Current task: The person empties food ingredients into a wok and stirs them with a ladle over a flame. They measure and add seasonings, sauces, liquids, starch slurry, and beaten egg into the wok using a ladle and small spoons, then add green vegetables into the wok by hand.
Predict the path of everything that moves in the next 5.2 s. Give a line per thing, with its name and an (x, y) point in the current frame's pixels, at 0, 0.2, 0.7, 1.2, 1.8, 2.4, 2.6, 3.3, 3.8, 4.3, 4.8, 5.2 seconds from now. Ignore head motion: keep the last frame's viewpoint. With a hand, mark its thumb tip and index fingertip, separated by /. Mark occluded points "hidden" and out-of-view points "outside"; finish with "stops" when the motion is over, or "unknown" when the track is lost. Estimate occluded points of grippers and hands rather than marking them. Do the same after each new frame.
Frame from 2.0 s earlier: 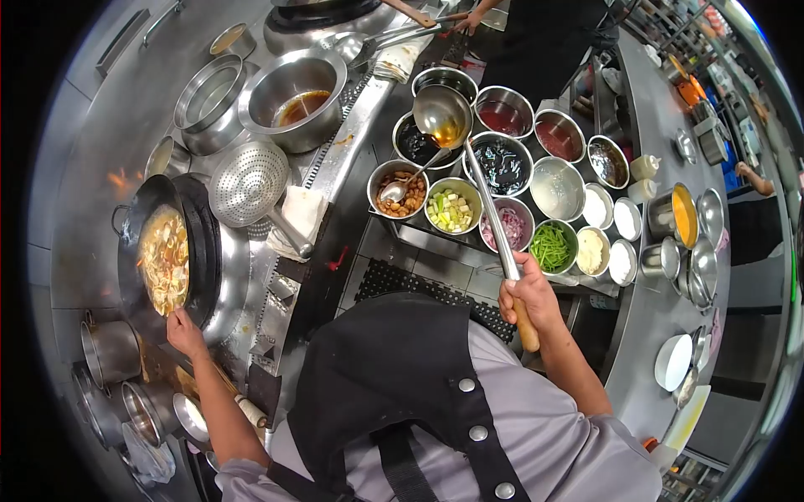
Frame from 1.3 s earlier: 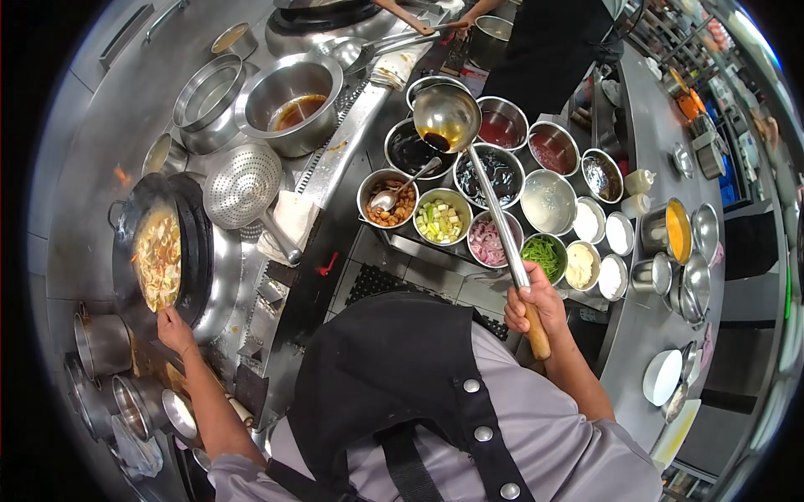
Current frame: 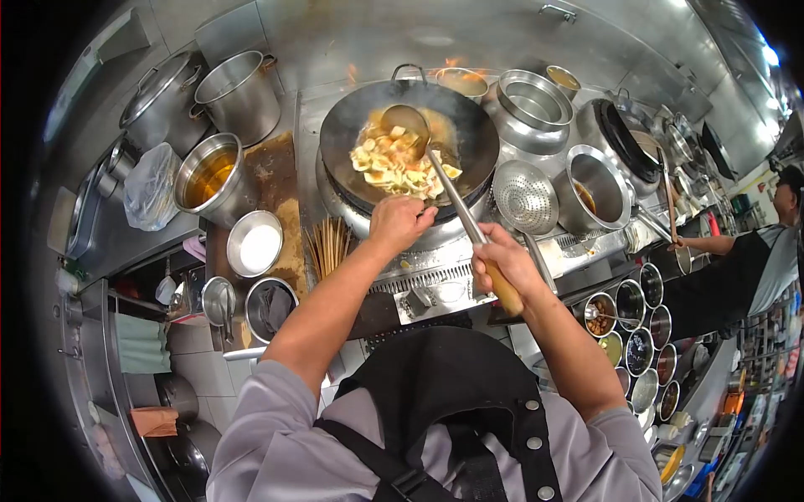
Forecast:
black wok: (408, 144) (399, 136) (503, 123) (512, 124) (511, 125) (511, 125) (501, 123) (421, 140) (368, 111) (353, 106) (358, 97) (486, 128)
steel ladle with wooden handle: (446, 186) (438, 174) (592, 195) (661, 355) (661, 364) (665, 371) (672, 367) (463, 184) (431, 176) (427, 158) (444, 157) (570, 217)
left hand: (435, 209)/(415, 213) (435, 205)/(415, 212) (443, 169)/(425, 177) (455, 154)/(437, 159) (456, 149)/(439, 153) (455, 148)/(437, 153) (446, 149)/(429, 156) (432, 201)/(414, 208) (424, 202)/(405, 208) (421, 199)/(403, 205) (419, 193)/(399, 199) (436, 166)/(418, 172)
right hand: (476, 243)/(475, 230) (469, 227)/(468, 212) (572, 305)/(584, 277) (616, 403)/(623, 391) (625, 415)/(627, 403) (639, 416)/(639, 398) (643, 417)/(644, 396) (476, 284)/(484, 256) (457, 236)/(453, 218) (448, 203)/(449, 189) (456, 214)/(462, 192) (552, 348)/(570, 313)

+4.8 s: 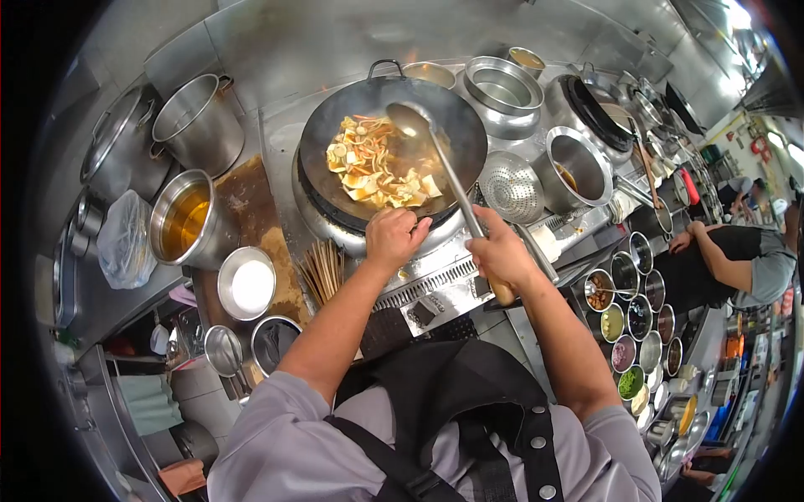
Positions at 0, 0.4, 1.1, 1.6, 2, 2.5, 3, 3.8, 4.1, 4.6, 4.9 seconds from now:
black wok: (393, 151) (499, 150) (690, 289) hidden hidden hidden hidden hidden hidden hidden hidden
steel ladle with wooden handle: (451, 179) (579, 222) (658, 430) (622, 476) (647, 451) (652, 442) (654, 430) stops
small metal seasoning spoon: hidden hidden hidden (681, 396) (687, 386) (693, 383) (701, 346) (687, 340) (686, 336) (686, 336) (691, 344)
left hand: (428, 220)/(408, 228) (437, 185)/(419, 194) (661, 378)/(659, 372) (687, 401)/(686, 397) (688, 390)/(689, 386) (694, 381)/(693, 382) (704, 338)/(702, 339) (693, 326)/(690, 328) (691, 316)/(690, 320) (692, 316)/(690, 319) (697, 325)/(695, 329)
right hand: (474, 240)/(472, 213) (577, 346)/(588, 311) (620, 469)/(625, 458) (589, 482)/(595, 479) (617, 456)/(620, 454) (623, 450)/(626, 448) (625, 448)/(628, 444) (625, 451)/(627, 448) stops

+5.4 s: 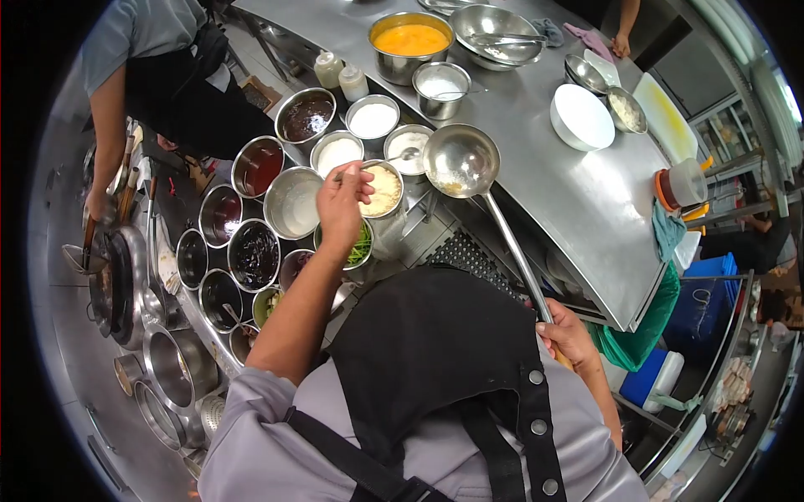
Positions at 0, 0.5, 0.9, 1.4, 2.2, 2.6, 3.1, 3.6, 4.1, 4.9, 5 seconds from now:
steel ladle with wooden handle: (500, 223) (506, 225) (508, 228) (509, 225) (505, 229) (527, 229) (527, 229) (536, 221) (559, 215) (584, 168) (583, 158)
small metal seasoning spoon: (389, 159) (363, 191) (353, 189) (355, 190) (404, 158) (400, 161) (391, 154) (400, 157) (415, 132) (329, 158) (329, 158)
left hand: (350, 163)/(360, 160) (325, 194)/(332, 192) (312, 193)/(320, 190) (317, 187)/(323, 186) (369, 153)/(376, 152) (374, 153)/(379, 154) (355, 148)/(359, 149) (359, 152)/(365, 152) (394, 130)/(397, 128) (305, 126)/(281, 128) (305, 91)/(285, 90)
right hand: (536, 324)/(528, 305) (541, 334)/(533, 311) (545, 339)/(537, 316) (545, 337)/(537, 314) (542, 335)/(534, 311) (555, 335)/(546, 314) (554, 334)/(547, 312) (562, 330)/(556, 308) (605, 308)/(591, 291) (630, 272)/(615, 254) (626, 260)/(610, 247)

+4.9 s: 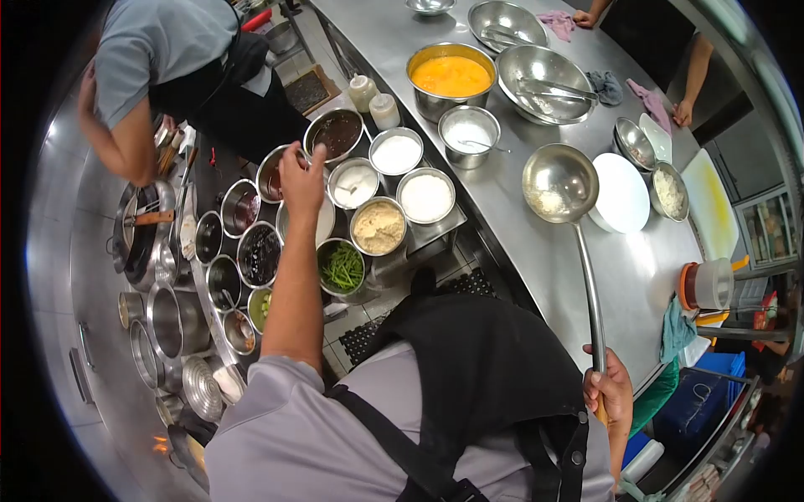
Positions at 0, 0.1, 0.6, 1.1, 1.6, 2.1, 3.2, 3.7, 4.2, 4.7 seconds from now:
steel ladle with wooden handle: (583, 251) (585, 240) (586, 189) (615, 180) (622, 176) (620, 161) (447, 63) (476, 122) (427, 241) outside
squeeze bottle of amber oil: (363, 93) (363, 93) (368, 60) (469, 55) (477, 31) (464, 18) (367, 39) (361, 90) (339, 154) hidden
left hand: (324, 145)/(305, 141) (331, 111)/(316, 105) (382, 62)/(370, 54) (500, 80)/(526, 65) (509, 63)/(522, 60) (496, 50)/(510, 48) (388, 51)/(381, 29) (377, 88)/(360, 75) (420, 350)/(416, 342) (406, 462)/(398, 456)
right hand: (592, 371)/(587, 347) (590, 360)/(584, 338) (577, 306)/(575, 286) (619, 285)/(611, 264) (630, 281)/(621, 259) (632, 267)/(622, 246) (493, 143)/(475, 139) (543, 228)/(516, 211) (544, 338)/(515, 311) outside

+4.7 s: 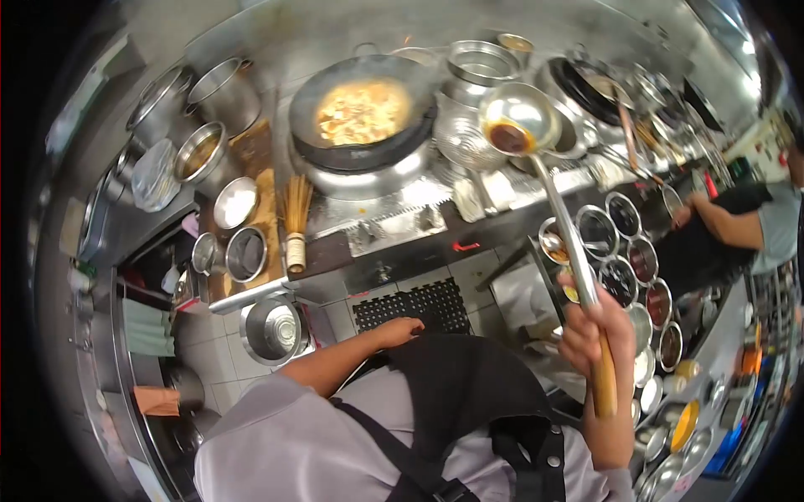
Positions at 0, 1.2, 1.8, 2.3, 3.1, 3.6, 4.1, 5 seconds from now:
steel ladle with wooden handle: (555, 198) (388, 108) (393, 124) (394, 155) (406, 128) (395, 128) (397, 145) (387, 97)
left hand: (419, 337)/(422, 326) (369, 148)/(365, 147) (367, 149)/(360, 153) (377, 159)/(371, 159) (359, 154)/(357, 152) (368, 153)/(365, 149) (362, 153)/(360, 149) (225, 238)/(217, 238)
right hand: (594, 301)/(567, 275) (408, 126)/(402, 119) (433, 168)/(421, 142) (452, 230)/(444, 197) (419, 188)/(430, 168) (437, 176)/(434, 162) (440, 205)/(438, 183) (430, 159)/(432, 142)

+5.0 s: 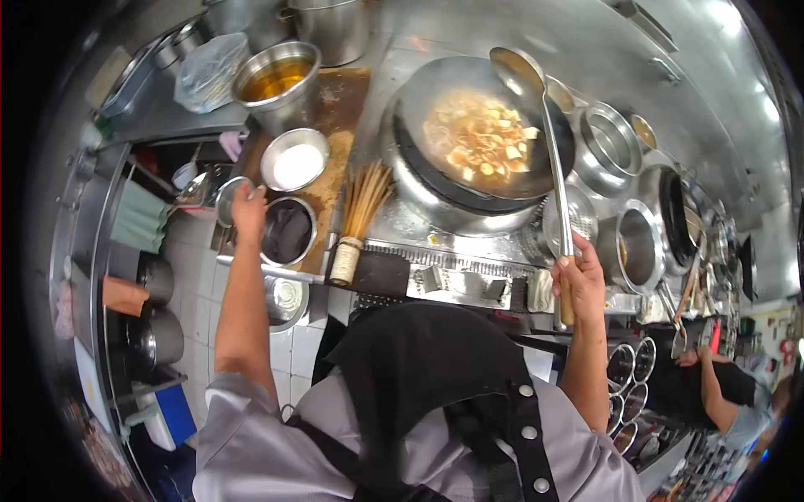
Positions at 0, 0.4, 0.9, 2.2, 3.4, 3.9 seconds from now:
steel ladle with wooden handle: (551, 151) (636, 177) (636, 151) (421, 156) (655, 215) (551, 288)
steel bowl of white starch slurry: (295, 159) (295, 159) (295, 159) (303, 162) (479, 240) (472, 233)
left hand: (263, 181)/(252, 174) (264, 171)/(252, 163) (265, 200)/(258, 192) (280, 177)/(278, 175) (443, 241)/(440, 237) (447, 226)/(448, 211)
right hand: (561, 256)/(567, 231) (623, 206)/(625, 202) (646, 158)/(646, 163) (458, 283)/(468, 245) (670, 251)/(660, 243) (559, 369)/(560, 347)

